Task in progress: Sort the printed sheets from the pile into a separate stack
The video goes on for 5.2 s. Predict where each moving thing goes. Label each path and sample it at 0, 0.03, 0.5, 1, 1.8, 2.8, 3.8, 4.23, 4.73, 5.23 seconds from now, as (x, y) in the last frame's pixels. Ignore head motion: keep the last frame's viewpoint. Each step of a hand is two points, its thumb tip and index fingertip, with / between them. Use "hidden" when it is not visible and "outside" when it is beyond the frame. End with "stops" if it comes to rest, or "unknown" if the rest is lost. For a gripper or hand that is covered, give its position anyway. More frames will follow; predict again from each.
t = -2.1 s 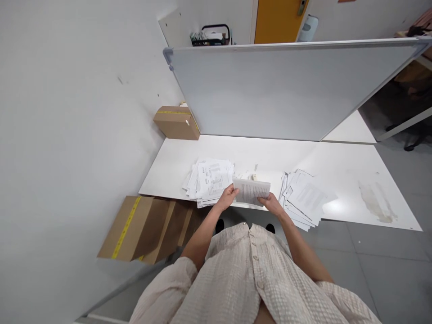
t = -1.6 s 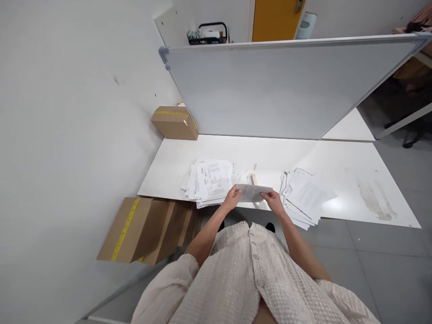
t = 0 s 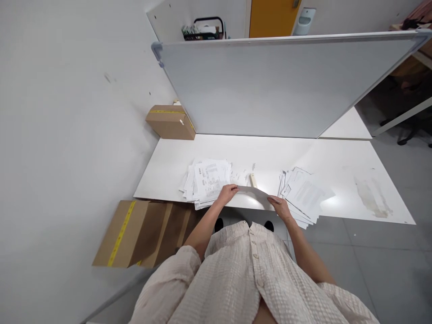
printed paper sheets: (254, 193) (254, 193) (268, 211) (271, 204) (278, 198) (301, 195) stops
printed form sheet: (211, 178) (211, 178) (211, 178) (211, 178) (211, 178) (211, 179) (246, 192) (244, 192) (246, 182) hidden
printed sheet with grey blocks: hidden hidden hidden hidden hidden hidden (212, 181) (212, 180) (231, 189) (246, 191)
left hand: (239, 189)/(239, 191) (239, 189)/(239, 191) (245, 191)/(246, 193) (249, 192)/(254, 186) (247, 192)/(254, 185) (217, 196)/(220, 194) (214, 192)/(203, 188) (209, 187)/(208, 191) (248, 207)/(252, 203) (230, 187)/(231, 186)
right hand: (269, 199)/(267, 198) (269, 199)/(268, 199) (281, 215)/(280, 214) (278, 214)/(281, 213) (285, 209)/(287, 209) (248, 203)/(248, 207) (254, 194)/(253, 193) (252, 194)/(250, 193) (246, 191)/(242, 190) (257, 195)/(253, 191)

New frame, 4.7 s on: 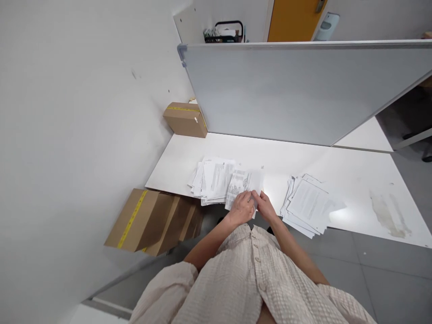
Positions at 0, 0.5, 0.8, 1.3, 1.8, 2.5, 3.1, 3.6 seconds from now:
printed sheet with grey blocks: (240, 188) (255, 192) (259, 193) (259, 194) (264, 195) (266, 190) (263, 196) (265, 199)
left hand: (256, 208)/(259, 204) (239, 186)/(240, 185) (247, 191)/(251, 190) (248, 190)/(250, 192) (250, 191)/(250, 190) (248, 191)/(249, 188) (248, 192)/(248, 193) (248, 191)/(242, 196)
right hand: (254, 191)/(250, 191) (265, 196)/(261, 192) (270, 197)/(269, 195) (268, 198)/(266, 196) (272, 196)/(271, 194) (287, 199)/(288, 193) (280, 203)/(279, 202) (279, 205)/(278, 205)

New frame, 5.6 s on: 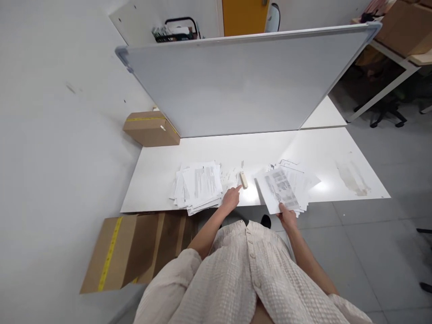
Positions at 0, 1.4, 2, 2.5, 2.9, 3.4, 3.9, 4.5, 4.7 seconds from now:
printed text sheet: (204, 183) (206, 183) (233, 194) (232, 192) hidden hidden hidden hidden hidden
printed text sheet: hidden hidden (200, 181) (211, 181) (229, 191) (236, 191) (241, 192) stops
left hand: (238, 193)/(241, 185) (217, 198)/(219, 198) (212, 195)/(211, 191) (215, 200)/(217, 198) (234, 212)/(234, 207) (226, 192)/(228, 190) (233, 193)/(234, 190) stops

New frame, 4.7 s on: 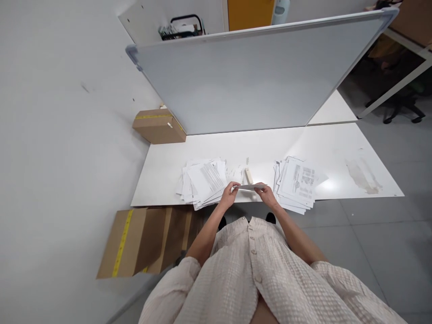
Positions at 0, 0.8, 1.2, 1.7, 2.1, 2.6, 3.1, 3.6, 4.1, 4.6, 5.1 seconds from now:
printed text sheet: (248, 187) (252, 187) (251, 194) (251, 191) (279, 199) (269, 195) (266, 194) (291, 184) (295, 180) stops
printed text sheet: (207, 180) (207, 180) (207, 180) (207, 180) (207, 180) (207, 180) (207, 180) (207, 180) (205, 177) (218, 183) (245, 186)
left hand: (238, 187)/(240, 186) (236, 188)/(240, 188) (238, 193)/(242, 190) (235, 190)/(238, 190) (242, 184)/(244, 180) (242, 189)/(250, 180) (243, 189)/(251, 181) (236, 188)/(239, 181) (218, 190)/(215, 184) (217, 197)/(222, 191) (218, 196)/(216, 188)
right hand: (255, 188)/(253, 187) (268, 187)/(271, 173) (265, 195)/(259, 192) (266, 196)/(262, 193) (284, 210)/(285, 207) (270, 207)/(271, 205) (268, 205)/(269, 204) (288, 197)/(291, 195) (271, 205)/(271, 209) (238, 189)/(235, 195) (252, 186)/(250, 186)

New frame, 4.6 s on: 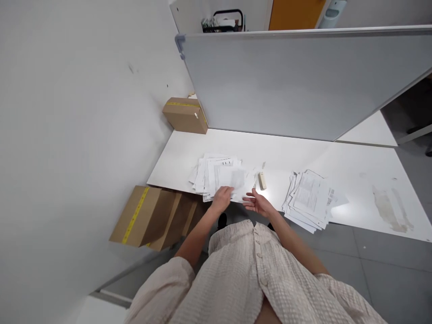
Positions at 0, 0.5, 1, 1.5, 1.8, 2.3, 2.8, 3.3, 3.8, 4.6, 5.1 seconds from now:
printed text sheet: (232, 180) (257, 189) (256, 191) (250, 189) hidden hidden hidden hidden hidden hidden hidden
printed text sheet: hidden (221, 174) (220, 174) (226, 176) (245, 188) (253, 188) (264, 192) (268, 191) (268, 195) (263, 192) (287, 208)
left hand: (229, 194)/(235, 189) (229, 193)/(229, 185) (224, 187)/(225, 190) (228, 187)/(229, 188) (251, 206)/(251, 207) (238, 183)/(239, 182) (248, 189)/(250, 187) (251, 190)/(252, 188) (253, 191)/(254, 193) (248, 186)/(247, 190) (257, 191)/(260, 187)
right hand: (252, 191)/(247, 196) (265, 191)/(264, 191) (264, 192)/(262, 191) (258, 188)/(256, 186) (253, 186)/(249, 187) (263, 193)/(259, 189) (270, 195)/(269, 193) (271, 194)/(269, 191) (276, 199)/(272, 192) (276, 201)/(274, 197) (294, 222)/(293, 220)

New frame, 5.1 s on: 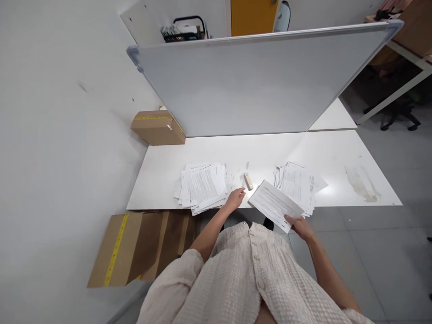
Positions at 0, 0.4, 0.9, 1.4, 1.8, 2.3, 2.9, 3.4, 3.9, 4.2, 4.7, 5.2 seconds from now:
printed text sheet: (275, 205) (270, 201) (268, 199) (295, 190) stops
printed text sheet: (205, 184) (205, 184) (205, 184) (205, 184) (205, 184) (216, 188) (245, 196) (240, 196) (238, 198) (239, 191) hidden hidden
printed text sheet: hidden hidden hidden hidden hidden hidden (203, 183) (202, 184) (199, 185) (225, 189) (237, 192) (248, 191)
left hand: (244, 193)/(247, 188) (243, 194)/(251, 185) (243, 194)/(251, 187) (228, 193)/(224, 184) (221, 202)/(216, 190) (220, 201)/(223, 197) (215, 203)/(212, 193) (209, 196)/(207, 201) (206, 193)/(206, 199) (231, 205)/(233, 205) (235, 205)/(232, 197) (233, 193)/(234, 192)
right hand: (284, 216)/(283, 214) (275, 213)/(276, 211) (271, 210)/(272, 208) (294, 202)/(295, 202) (274, 209)/(275, 215) (236, 192)/(234, 198) (252, 190)/(251, 190) (247, 190)/(245, 190) (245, 191)/(243, 190) (242, 186)/(238, 190) (245, 193)/(243, 190) (255, 192)/(253, 189)

